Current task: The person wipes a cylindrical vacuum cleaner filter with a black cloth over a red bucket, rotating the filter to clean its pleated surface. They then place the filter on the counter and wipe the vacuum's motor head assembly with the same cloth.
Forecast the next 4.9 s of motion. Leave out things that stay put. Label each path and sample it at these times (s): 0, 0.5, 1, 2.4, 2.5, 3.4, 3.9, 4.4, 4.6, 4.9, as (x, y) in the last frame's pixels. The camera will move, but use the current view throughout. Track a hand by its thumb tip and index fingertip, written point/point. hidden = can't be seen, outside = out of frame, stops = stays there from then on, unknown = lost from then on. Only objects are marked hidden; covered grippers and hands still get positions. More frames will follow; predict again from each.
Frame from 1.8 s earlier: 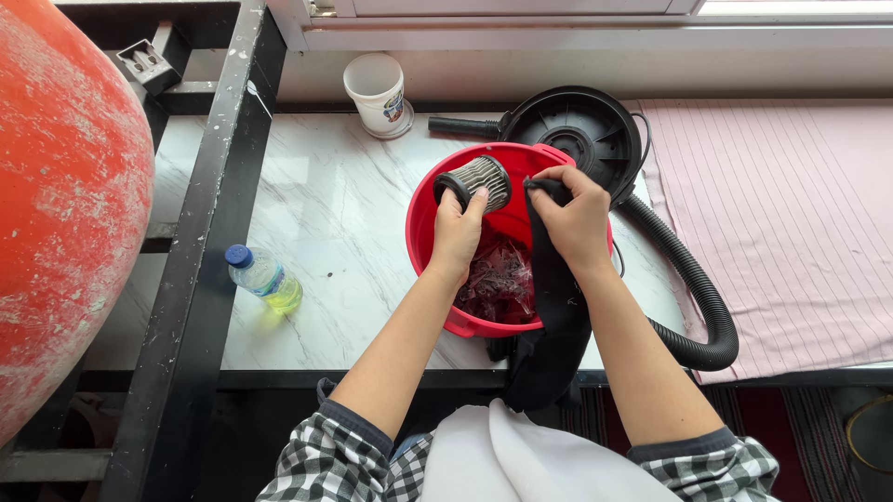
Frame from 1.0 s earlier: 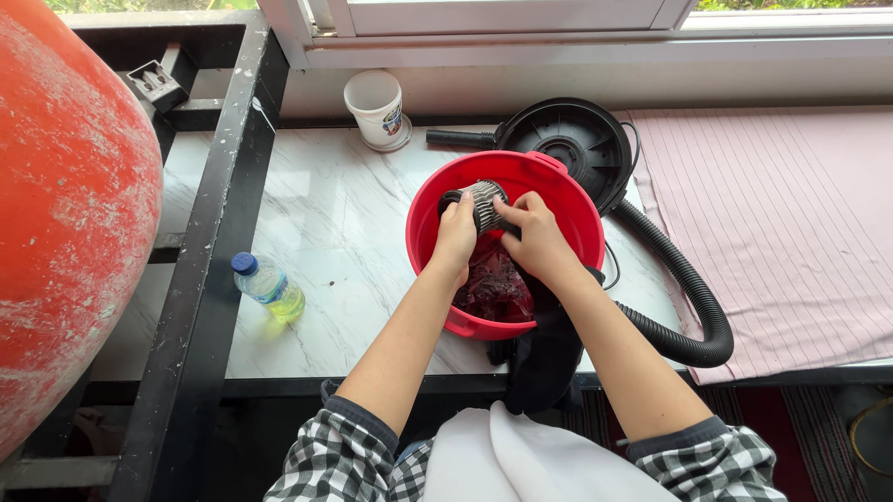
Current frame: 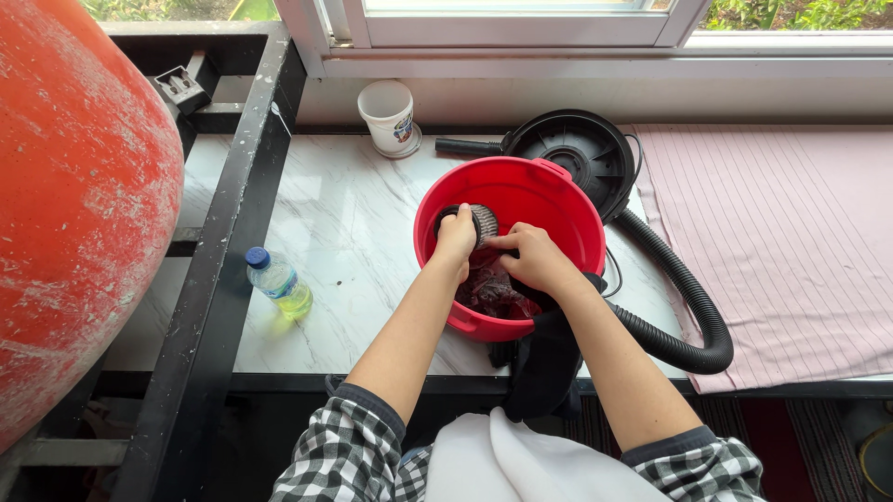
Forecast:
cylindrical pleated vacuum filter: (472, 224) (495, 234) (500, 222) (502, 209) (507, 210) (498, 229) (508, 217) (505, 214) (501, 215) (495, 207)
black cloth: (546, 346) (548, 341) (549, 324) (548, 317) (549, 318) (546, 331) (548, 325) stops
left hand: (463, 204)/(467, 216) (479, 206)/(489, 226) (506, 214)/(487, 221) (485, 183)/(470, 188) (484, 183)/(484, 185) (478, 188)/(480, 202) (482, 184)/(491, 190) (478, 178)/(496, 188) (471, 180)/(487, 190) (466, 179)/(478, 197)
right hand: (505, 260)/(483, 239) (499, 263)/(497, 219) (506, 239)/(522, 229) (512, 191)/(507, 203) (519, 187)/(509, 200) (508, 200)/(512, 205) (529, 182)/(508, 198) (526, 181)/(503, 197) (526, 184)/(512, 192) (508, 191)/(511, 190)

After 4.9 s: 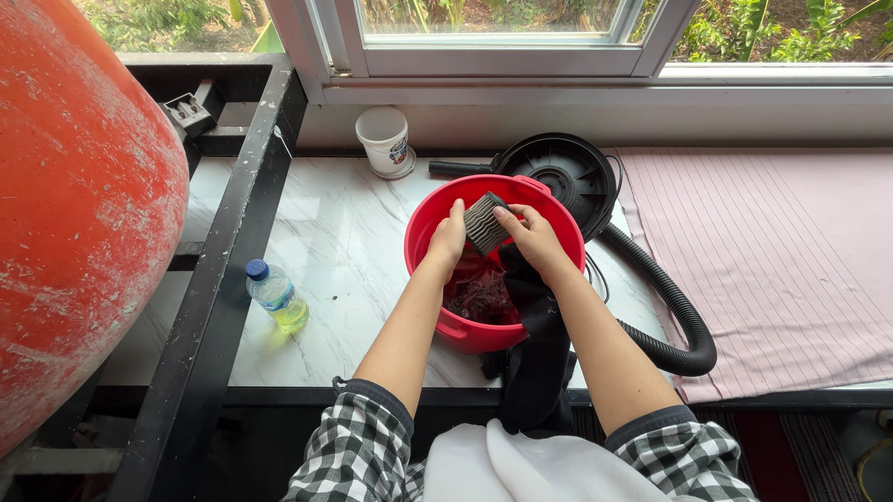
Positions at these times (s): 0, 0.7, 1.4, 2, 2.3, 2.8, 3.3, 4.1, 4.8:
cylindrical pleated vacuum filter: (486, 223) (499, 222) (497, 222) (474, 208) (477, 215) (477, 215) (474, 219) stops
black cloth: (537, 329) (542, 326) (547, 314) (552, 303) (551, 304) (541, 327) (545, 331) stops
left hand: (457, 196)/(470, 215) (503, 228)/(472, 202) (508, 243)/(469, 193) (467, 194)/(474, 201) (488, 214)/(468, 202) (486, 214)/(462, 201) (488, 214)/(458, 206) (485, 213)/(452, 201) (479, 211)/(462, 217)
right hand: (497, 207)/(500, 207) (524, 208)/(517, 195) (501, 242)/(509, 188) (542, 202)/(553, 200) (534, 210)/(540, 208) (516, 243)/(499, 222) (519, 239)/(505, 221) (507, 240)/(505, 225) (497, 227)/(493, 209)

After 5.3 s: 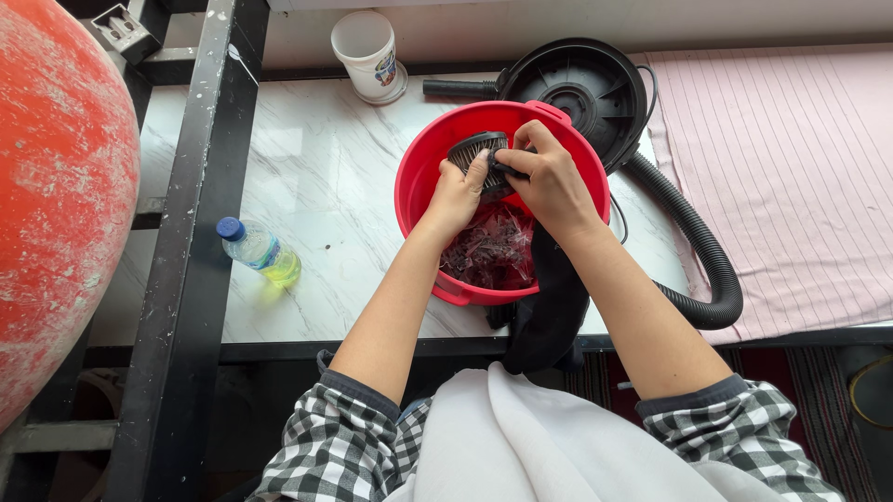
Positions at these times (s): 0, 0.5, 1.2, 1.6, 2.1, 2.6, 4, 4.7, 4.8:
cylindrical pleated vacuum filter: (480, 165) (479, 170) (475, 179) (478, 177) (476, 178) (476, 173) (468, 163) stops
black cloth: (555, 289) (554, 289) (544, 293) stops
left hand: (486, 150)/(464, 168) (482, 153)/(459, 174) (484, 167)/(455, 177) (485, 162)/(455, 179) (488, 165)/(456, 177) (485, 158)/(452, 171) (482, 157)/(435, 135) (476, 151)/(426, 140) (475, 153)/(428, 144)
right hand: (508, 174)/(499, 155) (505, 163)/(505, 142) (510, 181)/(500, 164) (512, 171)/(510, 155) (512, 185)/(504, 171) (505, 174)/(507, 155) (511, 191)/(499, 179) (516, 197)/(507, 182) (509, 180)/(504, 163)

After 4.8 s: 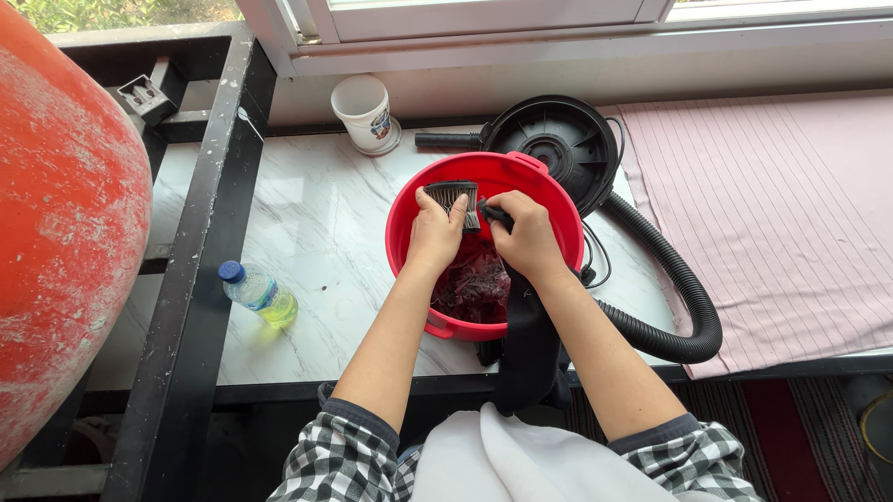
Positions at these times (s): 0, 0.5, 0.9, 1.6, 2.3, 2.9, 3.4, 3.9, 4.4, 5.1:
cylindrical pleated vacuum filter: (451, 206) (458, 205) (464, 210) (464, 204) (466, 208) (480, 211) (465, 204) (472, 210) (475, 200) (491, 194)
black cloth: (529, 326) (529, 328) (532, 333) (533, 331) (533, 327) (531, 330) (531, 333) (531, 328) (532, 305) (535, 304)
left hand: (462, 198)/(419, 190) (467, 196)/(431, 187) (476, 202)/(433, 181) (474, 197)/(436, 178) (475, 197)/(433, 186) (473, 200)/(447, 197) (458, 197)/(436, 190) (466, 199)/(444, 189) (451, 186)/(453, 178) (483, 197)/(460, 160)
right hand: (495, 221)/(489, 206) (490, 228)/(482, 208) (492, 235)/(481, 220) (491, 228)/(486, 212) (492, 226)/(489, 214) (509, 204)/(510, 192) (496, 230)/(490, 216) (498, 215)/(494, 195) (522, 199)/(515, 188) (514, 190)/(514, 181)

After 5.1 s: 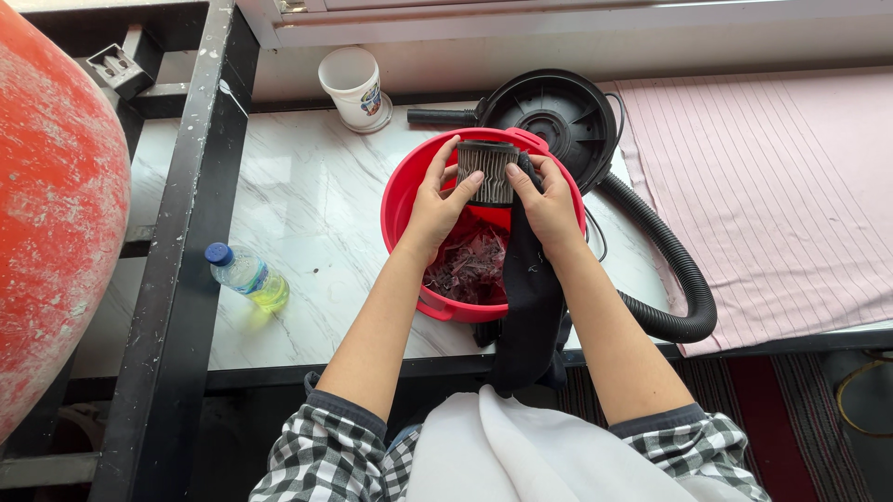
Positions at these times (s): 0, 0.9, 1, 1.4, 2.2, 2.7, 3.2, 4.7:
cylindrical pleated vacuum filter: (487, 173) (490, 180) (489, 180) (485, 181) (471, 183) (472, 184) (463, 181) (453, 158)
black cloth: (532, 284) (533, 286) (532, 285) (533, 286) (532, 299) (531, 307) (531, 296) (529, 309)
left hand: (479, 175)/(455, 137) (459, 186)/(459, 147) (462, 176)/(456, 154) (491, 195)/(473, 172) (473, 191)/(459, 182) (478, 194)/(463, 185) (471, 189)/(454, 176) (461, 176)/(438, 144)
right hand: (512, 168)/(511, 159) (515, 171)/(521, 157) (513, 171)/(521, 156) (511, 172)/(516, 157) (495, 189)/(497, 170) (496, 195)/(492, 172) (511, 190)/(504, 180) (495, 204)/(493, 192)

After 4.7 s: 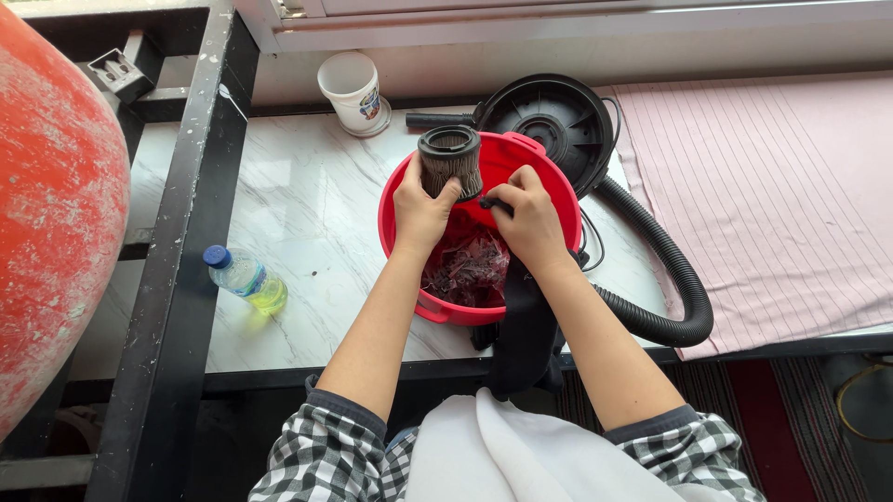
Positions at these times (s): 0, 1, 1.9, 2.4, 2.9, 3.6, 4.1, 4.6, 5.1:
cylindrical pleated vacuum filter: (451, 162) (461, 159) (454, 160) (453, 159) (450, 167) (453, 177) (468, 188) (473, 188) (468, 182)
black cloth: (526, 312) (531, 314) (529, 309) (529, 315) (529, 315) (529, 311) (525, 292) (529, 300) (530, 287)
left hand: (458, 180)/(436, 147) (467, 185)/(438, 145) (461, 184)/(432, 141) (462, 185)/(430, 141) (457, 186)/(427, 147) (459, 190)/(439, 166) (474, 197)/(455, 182) (479, 190)/(458, 185) (473, 177)/(457, 176)
right hand: (492, 207)/(490, 195) (493, 204)/(486, 179) (492, 204)/(485, 183) (499, 215)/(488, 205) (493, 214)/(479, 194) (495, 211)/(480, 195) (505, 180)/(511, 167) (481, 205)/(484, 183) (505, 188)/(506, 174)

